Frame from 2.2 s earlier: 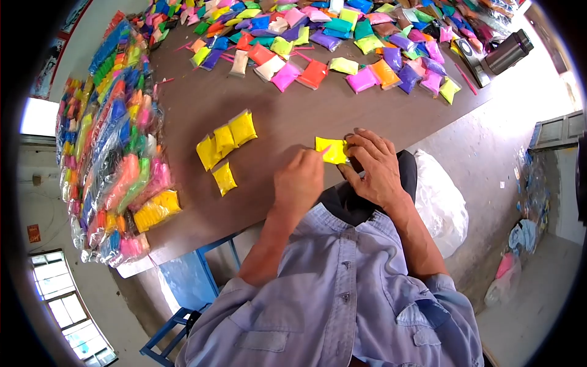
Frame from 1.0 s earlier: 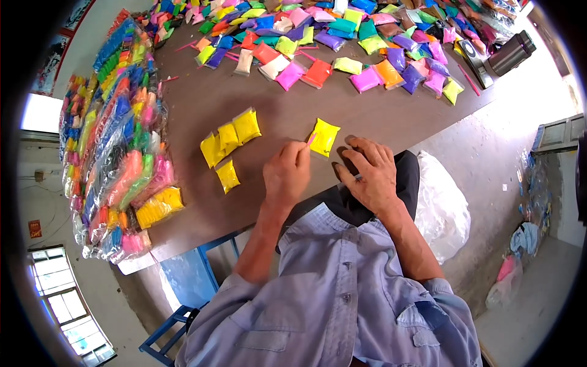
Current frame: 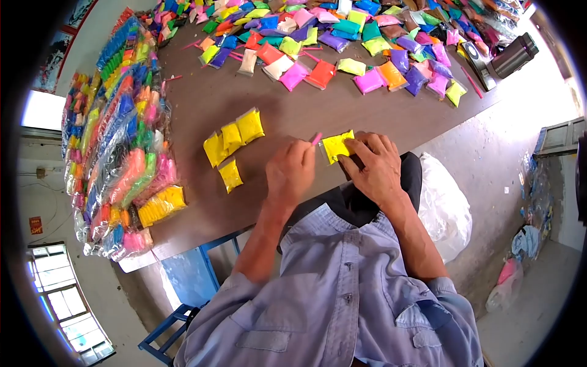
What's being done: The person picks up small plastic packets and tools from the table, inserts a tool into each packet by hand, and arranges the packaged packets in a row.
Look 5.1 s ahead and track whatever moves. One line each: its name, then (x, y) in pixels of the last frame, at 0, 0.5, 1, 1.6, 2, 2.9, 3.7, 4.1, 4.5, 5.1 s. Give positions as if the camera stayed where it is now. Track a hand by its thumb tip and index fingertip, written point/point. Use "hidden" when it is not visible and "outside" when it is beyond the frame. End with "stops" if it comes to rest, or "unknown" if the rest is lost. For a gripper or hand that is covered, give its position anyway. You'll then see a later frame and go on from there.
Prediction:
yellow clay packet: (338, 146) (341, 148) (341, 147) (374, 158) (365, 162) (393, 158) (393, 156) (359, 166) (312, 177) (229, 173)
pink plastic tool: (316, 140) (325, 138) (314, 131) (321, 147) (319, 151) (314, 161) stops
left hand: (312, 147)/(308, 149) (319, 146)/(317, 146) (309, 138)/(306, 140) (316, 152)/(313, 151) (348, 154)/(344, 154) (356, 168)/(361, 163) (361, 199)/(358, 189) (351, 176)/(345, 161) (307, 178)/(306, 174) (228, 179)/(225, 176)
right hand: (345, 159)/(349, 144) (349, 162)/(352, 146) (350, 160)/(354, 147) (389, 162)/(374, 152) (381, 163)/(364, 155) (402, 158)/(388, 153) (403, 153)/(392, 150) (366, 166)/(360, 161) (316, 175)/(318, 179) (253, 188)/(254, 184)

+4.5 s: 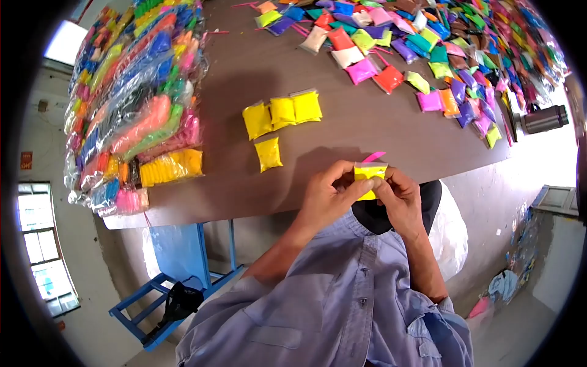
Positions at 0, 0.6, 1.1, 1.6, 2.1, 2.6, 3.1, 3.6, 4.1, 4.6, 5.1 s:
yellow clay packet: (369, 180) (272, 152) (267, 152) stops
yellow clay packet: hidden hidden outside outside outside outside outside (380, 90) (391, 161) (402, 162) (414, 161)
left hand: (365, 180)/(362, 175) (268, 157)/(264, 153) (261, 153)/(258, 149) (256, 156)/(255, 153) (240, 115)/(233, 128) outside outside (366, 77)/(364, 75) (396, 152)/(391, 146) (404, 162)/(399, 159) (420, 164)/(413, 162)
right hand: (374, 179)/(373, 183) (301, 175)/(300, 171) (286, 166)/(288, 148) (277, 160)/(276, 136) (357, 154)/(358, 137) (395, 153)/(396, 145) (392, 155)/(394, 148) (410, 139)/(408, 128) (399, 164)/(392, 156) (417, 170)/(411, 165) (431, 152)/(423, 158)

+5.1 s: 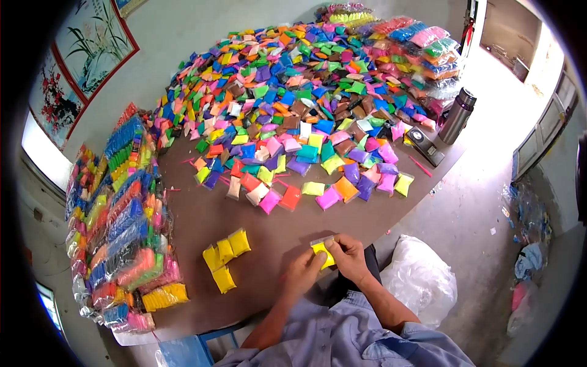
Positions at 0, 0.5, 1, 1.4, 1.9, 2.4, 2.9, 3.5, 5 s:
yellow clay packet: (323, 252) (330, 238) (331, 239) (327, 246) (327, 248) (326, 248) (329, 245) (333, 246) (336, 250)
left hand: (323, 254)/(323, 253) (330, 244)/(324, 250) (331, 244)/(328, 248) (319, 243)/(321, 243) (316, 239)/(316, 245) (323, 241)/(321, 243) (326, 243)/(326, 245) (330, 245)/(326, 249) (336, 247)/(332, 250)
right hand: (328, 242)/(326, 248) (335, 229)/(330, 242) (334, 228)/(330, 241) (331, 233)/(329, 245) (329, 236)/(331, 247) (330, 235)/(331, 246) (334, 231)/(334, 244) (447, 245)/(441, 252) (346, 336)/(356, 330)

